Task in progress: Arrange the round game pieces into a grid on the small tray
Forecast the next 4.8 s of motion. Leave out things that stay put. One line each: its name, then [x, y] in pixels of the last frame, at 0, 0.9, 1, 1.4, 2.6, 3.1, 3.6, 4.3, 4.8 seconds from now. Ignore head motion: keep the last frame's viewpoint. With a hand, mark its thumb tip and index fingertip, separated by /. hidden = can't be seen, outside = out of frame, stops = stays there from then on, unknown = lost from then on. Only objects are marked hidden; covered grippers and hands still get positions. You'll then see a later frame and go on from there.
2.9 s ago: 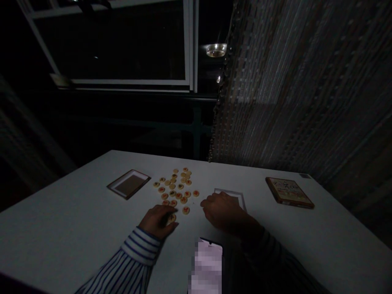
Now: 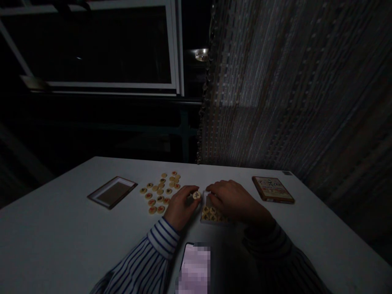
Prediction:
round wooden game piece with black character: [197, 195] [203, 200] [204, 201] [208, 205] [213, 208] [218, 207] [231, 204] [229, 209] [227, 211]
left hand: [197, 198]/[199, 189] [204, 205]/[204, 195] [205, 206]/[205, 196] [208, 209]/[208, 200] [213, 208]/[213, 207] [206, 205]/[208, 203] [202, 210]/[204, 205] [202, 212]/[205, 207] [202, 212]/[206, 208]
right hand: [211, 195]/[207, 193] [210, 198]/[210, 199] [211, 198]/[211, 199] [218, 205]/[214, 202] [215, 213]/[210, 209] [220, 212]/[217, 207] [233, 208]/[231, 200] [230, 213]/[228, 205] [230, 213]/[227, 206]

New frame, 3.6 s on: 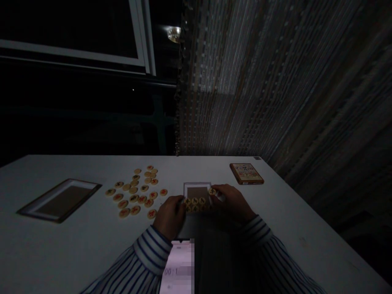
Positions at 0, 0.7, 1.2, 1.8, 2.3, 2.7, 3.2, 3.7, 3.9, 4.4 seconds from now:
round wooden game piece with black character: [212, 192] [210, 197] [209, 199] stops
right hand: [214, 196]/[212, 188] [211, 200]/[209, 194] [211, 201]/[208, 194] [212, 199]/[208, 196] [212, 201]/[208, 197] [213, 201]/[208, 197] [214, 200]/[209, 196] [209, 204]/[204, 196] [208, 205]/[204, 197] [215, 193]/[210, 189]

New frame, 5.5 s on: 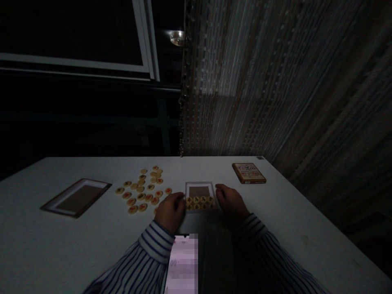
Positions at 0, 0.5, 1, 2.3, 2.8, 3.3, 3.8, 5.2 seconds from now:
round wooden game piece with black character: [120, 190] [120, 190] [120, 190] [120, 190] [120, 189] [121, 189] [119, 185] [118, 182]
left hand: [183, 199]/[183, 194] [176, 200]/[177, 201] [152, 194]/[153, 195] [117, 192]/[118, 185] [120, 191]/[122, 186] [120, 191]/[123, 186] [120, 187]/[120, 180] [120, 184]/[116, 179]
right hand: [219, 189]/[215, 185] [219, 187]/[215, 186] [217, 185]/[212, 182] [137, 182]/[134, 185] [140, 188]/[137, 190] stops

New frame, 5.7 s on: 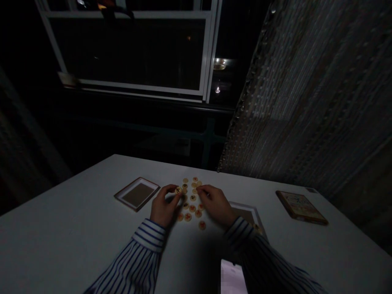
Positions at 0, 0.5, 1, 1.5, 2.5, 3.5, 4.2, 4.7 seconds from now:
round wooden game piece with black character: [179, 190] [186, 196] [195, 200] [213, 196] [225, 206] [232, 209] stops
left hand: [180, 193]/[177, 187] [188, 200]/[184, 193] [198, 203]/[194, 196] [216, 200]/[212, 191] [226, 210]/[223, 200] [233, 214]/[228, 205] [235, 212]/[230, 206] [233, 212]/[231, 205]
right hand: [200, 191]/[194, 190] [216, 196]/[210, 194] [225, 197]/[218, 196] [234, 194]/[226, 192] [237, 198]/[230, 197] [235, 208]/[231, 207] [236, 210]/[232, 208] [238, 211]/[233, 208]

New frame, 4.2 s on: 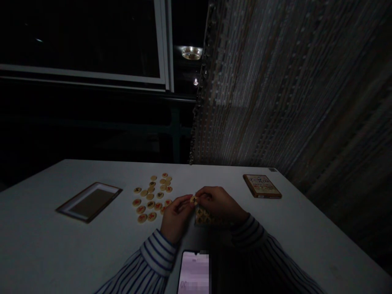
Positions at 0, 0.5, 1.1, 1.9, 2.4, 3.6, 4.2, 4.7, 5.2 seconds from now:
round wooden game piece with black character: [195, 199] [196, 199] [197, 199] [196, 199] [204, 194] [217, 195] [219, 200] [220, 202] [220, 204]
left hand: [195, 203]/[193, 197] [195, 203]/[195, 196] [197, 203]/[196, 197] [195, 201]/[195, 196] [194, 205]/[195, 200] [195, 214]/[197, 205] stops
right hand: [198, 200]/[194, 199] [200, 201]/[196, 198] [200, 201]/[196, 199] [197, 204]/[194, 198] [206, 199]/[202, 190] [219, 198]/[216, 195] [221, 201]/[220, 201] [222, 202]/[221, 204] [224, 202]/[220, 204]

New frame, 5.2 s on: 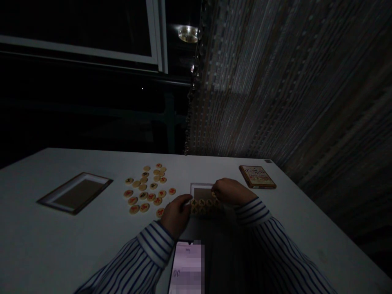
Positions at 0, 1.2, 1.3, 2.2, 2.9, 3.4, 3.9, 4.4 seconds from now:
right hand: [219, 193]/[216, 194] [220, 195]/[214, 194] [220, 195]/[214, 195] [220, 192]/[214, 191] [220, 188]/[221, 190] stops

